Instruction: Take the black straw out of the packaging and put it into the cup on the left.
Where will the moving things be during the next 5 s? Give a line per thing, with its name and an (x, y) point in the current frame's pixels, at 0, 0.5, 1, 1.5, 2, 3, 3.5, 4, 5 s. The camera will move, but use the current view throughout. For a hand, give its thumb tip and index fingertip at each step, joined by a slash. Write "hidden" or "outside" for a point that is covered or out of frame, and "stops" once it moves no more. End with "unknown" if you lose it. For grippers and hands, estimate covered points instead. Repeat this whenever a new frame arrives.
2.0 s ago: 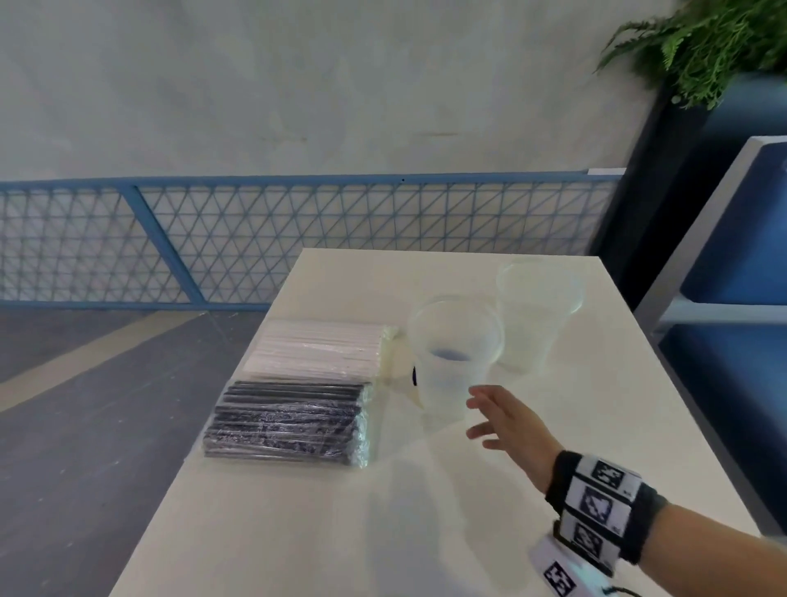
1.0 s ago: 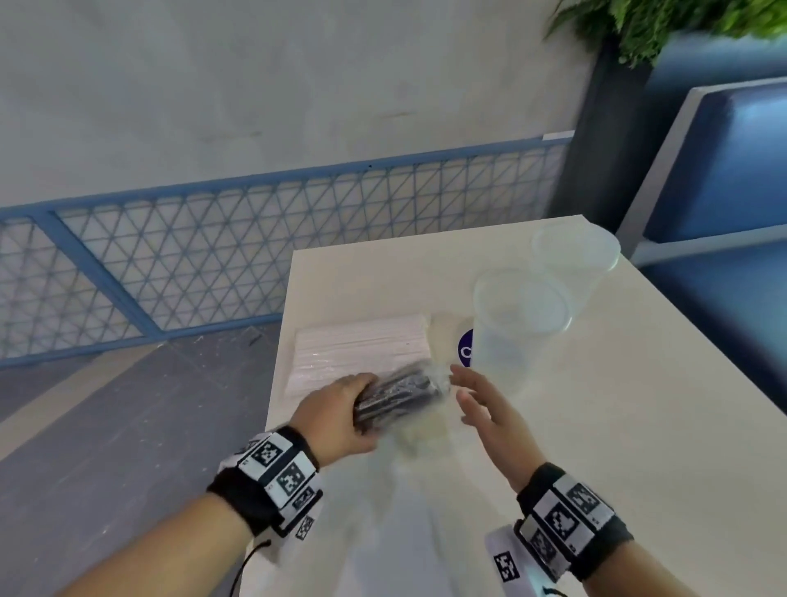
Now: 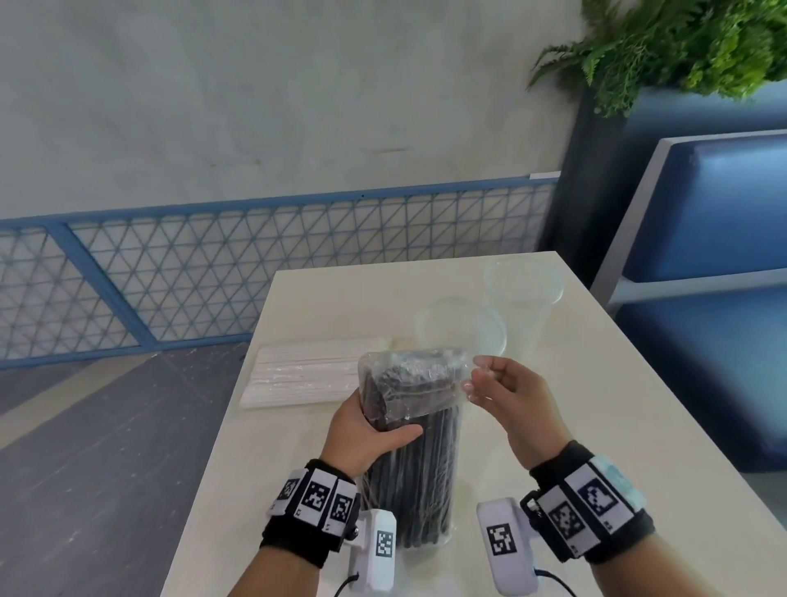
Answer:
clear plastic bag of black straws: (413, 446) (413, 450) (405, 424) (407, 421) (403, 415) (383, 419) (393, 423) (391, 431) (372, 402)
bunch of wrapped black straws: hidden hidden hidden hidden (406, 323) (392, 323) (415, 288) (419, 273) (527, 198)
left hand: (417, 430)/(398, 396) (421, 441)/(401, 401) (416, 435)/(393, 378) (422, 439)/(401, 382) (411, 429)/(391, 384) (400, 408)/(382, 366) (397, 390)/(388, 366) (387, 375)/(388, 359) (338, 350)/(345, 356)
right hand: (474, 371)/(471, 362) (444, 366)/(447, 360) (436, 345)/(423, 351) (418, 383)/(412, 377) (432, 308)/(431, 303) (377, 363)/(385, 338) (396, 321)/(403, 308) (381, 330)/(384, 317) (477, 236)/(494, 229)

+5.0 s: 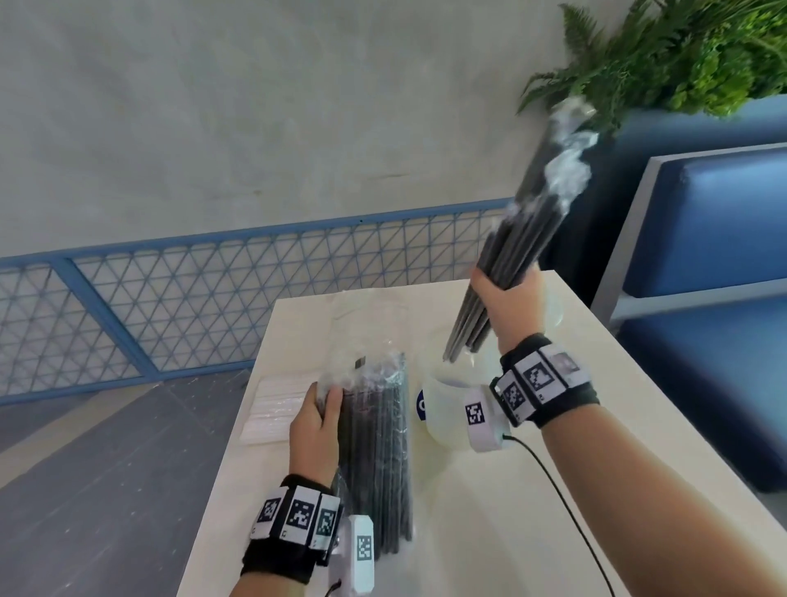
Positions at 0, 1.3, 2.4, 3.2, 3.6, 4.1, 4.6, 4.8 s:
clear plastic bag of black straws: (374, 437) (374, 421) (376, 424) (376, 436) (375, 425) (383, 424) (379, 413) (380, 412)
bunch of wrapped black straws: (516, 240) (455, 366) (455, 366) (455, 366) (455, 366) hidden hidden hidden
bunch of wrapped black straws: hidden hidden hidden (402, 406) (424, 365) (453, 331) (518, 295) (528, 282)
left hand: (338, 385)/(345, 391) (394, 426)/(343, 366) (402, 434)/(358, 383) (403, 449)/(365, 384) (397, 442)/(362, 389) (405, 444)/(368, 388) (386, 416)/(355, 377) (384, 414)/(355, 376)
right hand: (472, 267)/(489, 259) (397, 360)/(388, 338) (394, 412)/(394, 362) (375, 428)/(381, 399) (407, 338)/(418, 322) (422, 326)/(431, 316) (490, 272)/(504, 274) (493, 264)/(517, 265)

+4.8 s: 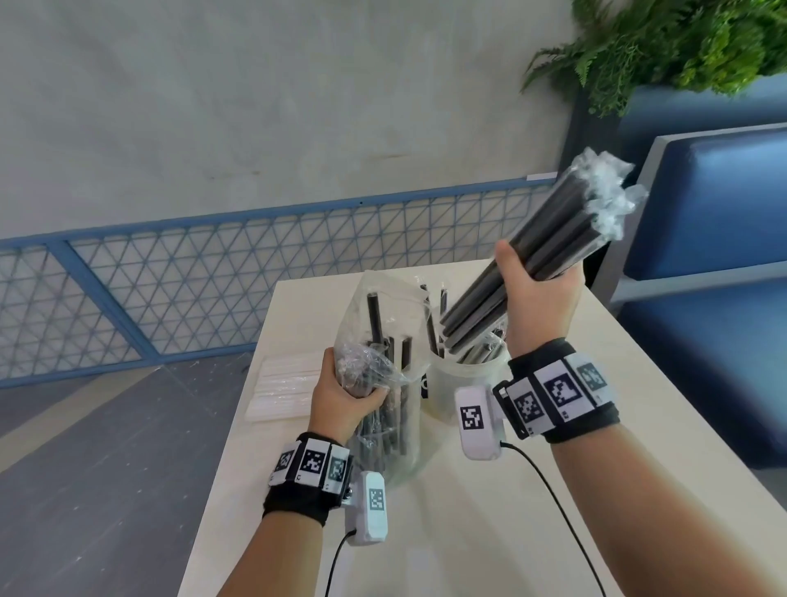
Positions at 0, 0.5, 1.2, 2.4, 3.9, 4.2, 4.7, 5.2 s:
bunch of wrapped black straws: (535, 256) (471, 313) (479, 330) hidden hidden hidden hidden hidden
bunch of wrapped black straws: hidden hidden hidden (430, 357) (480, 295) (456, 323) (447, 311) (449, 322)
left hand: (389, 390)/(360, 353) (400, 392)/(366, 346) (403, 398)/(371, 351) (404, 406)/(387, 376) (383, 389)/(368, 380) (383, 388)/(367, 378) (383, 391)/(369, 378) (386, 395)/(371, 376)
right hand: (500, 238)/(524, 239) (448, 299)/(494, 264) (396, 356)/(398, 329) (425, 318)/(425, 314) (461, 279)/(479, 267) (439, 332)/(453, 321) (439, 318)/(426, 310) (412, 357)/(412, 350)

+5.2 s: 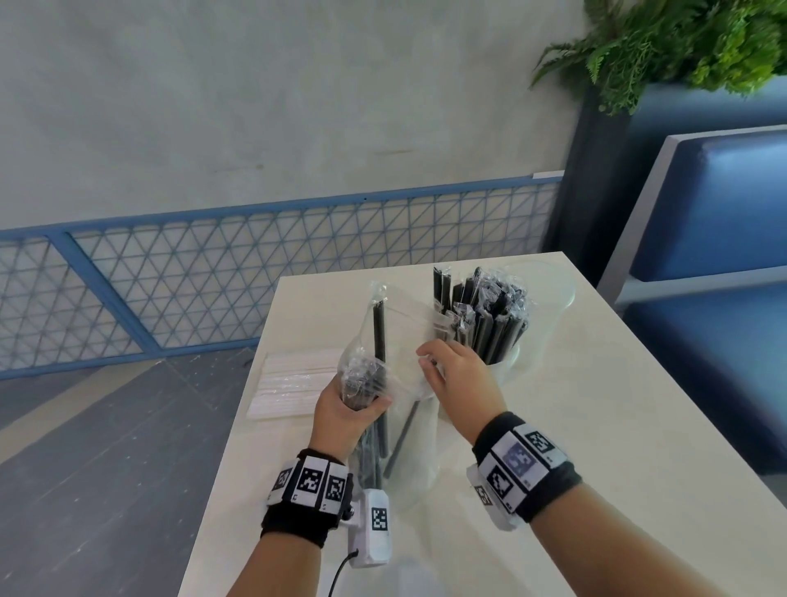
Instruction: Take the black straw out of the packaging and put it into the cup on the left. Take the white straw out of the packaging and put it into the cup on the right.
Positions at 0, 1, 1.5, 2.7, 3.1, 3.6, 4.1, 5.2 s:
clear plastic bag of black straws: (391, 400) (406, 407) (410, 404) (382, 399) (382, 390) (375, 384) (376, 389) (399, 480)
bunch of wrapped black straws: hidden (404, 413) (429, 368) (502, 260) (472, 309) (474, 314) (467, 320) hidden
left hand: (392, 396)/(377, 377) (422, 436)/(417, 399) (435, 434)/(421, 423) (383, 411)/(380, 419) (390, 397)/(389, 403) (384, 393)/(383, 400) (384, 390)/(382, 397) (345, 443)/(331, 452)
right hand: (420, 358)/(419, 351) (383, 414)/(385, 361) (396, 362)/(406, 349) (461, 268)/(475, 263) (444, 323)/(459, 307) (453, 292)/(462, 276) (461, 302)/(447, 293) (438, 441)/(429, 429)

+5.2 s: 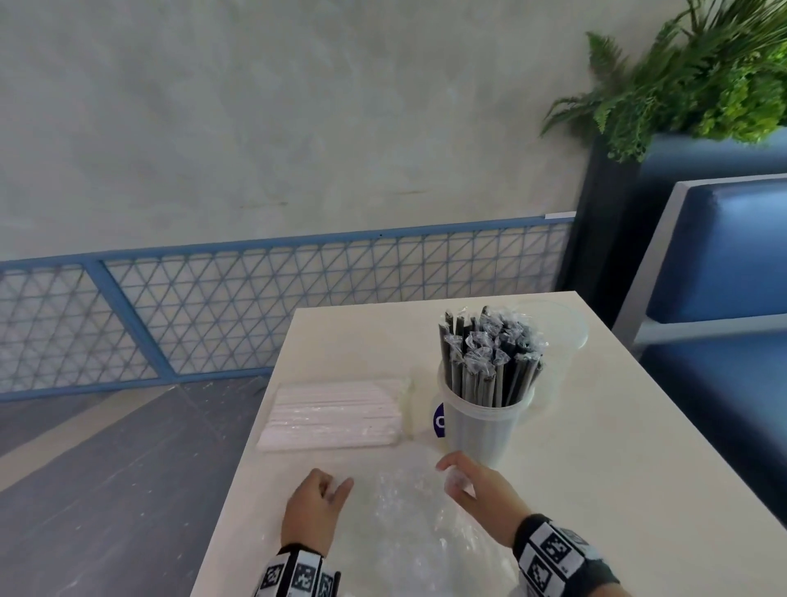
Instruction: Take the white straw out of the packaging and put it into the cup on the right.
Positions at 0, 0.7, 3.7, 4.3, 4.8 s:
clear plastic bag of black straws: (406, 523) (357, 531) (314, 534) stops
pack of white straws: (334, 415) (334, 415) (334, 415) (285, 370) (201, 424)
left hand: (352, 481)/(338, 490) (264, 493)/(266, 506) unknown
right hand: (447, 484)/(439, 470) (383, 585)/(383, 501) unknown

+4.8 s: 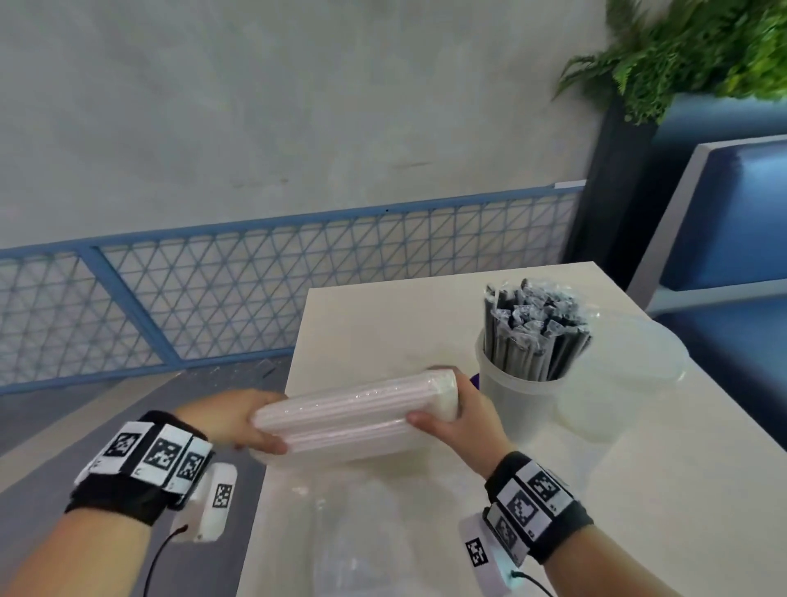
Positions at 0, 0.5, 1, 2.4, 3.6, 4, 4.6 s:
pack of white straws: (357, 416) (569, 446) (639, 479) (630, 471) (564, 451) stops
left hand: (291, 457)/(302, 419) (569, 490)/(537, 448) (654, 501)/(612, 455) (646, 479)/(584, 431) (567, 465)/(521, 407) (573, 445)/(544, 390) (576, 454)/(555, 387)
right hand: (405, 417)/(422, 378) (617, 379)/(606, 346) (697, 367)/(694, 352) (667, 370)/(656, 375) (569, 378)/(546, 358) (572, 404)/(539, 354) (550, 410)/(525, 369)

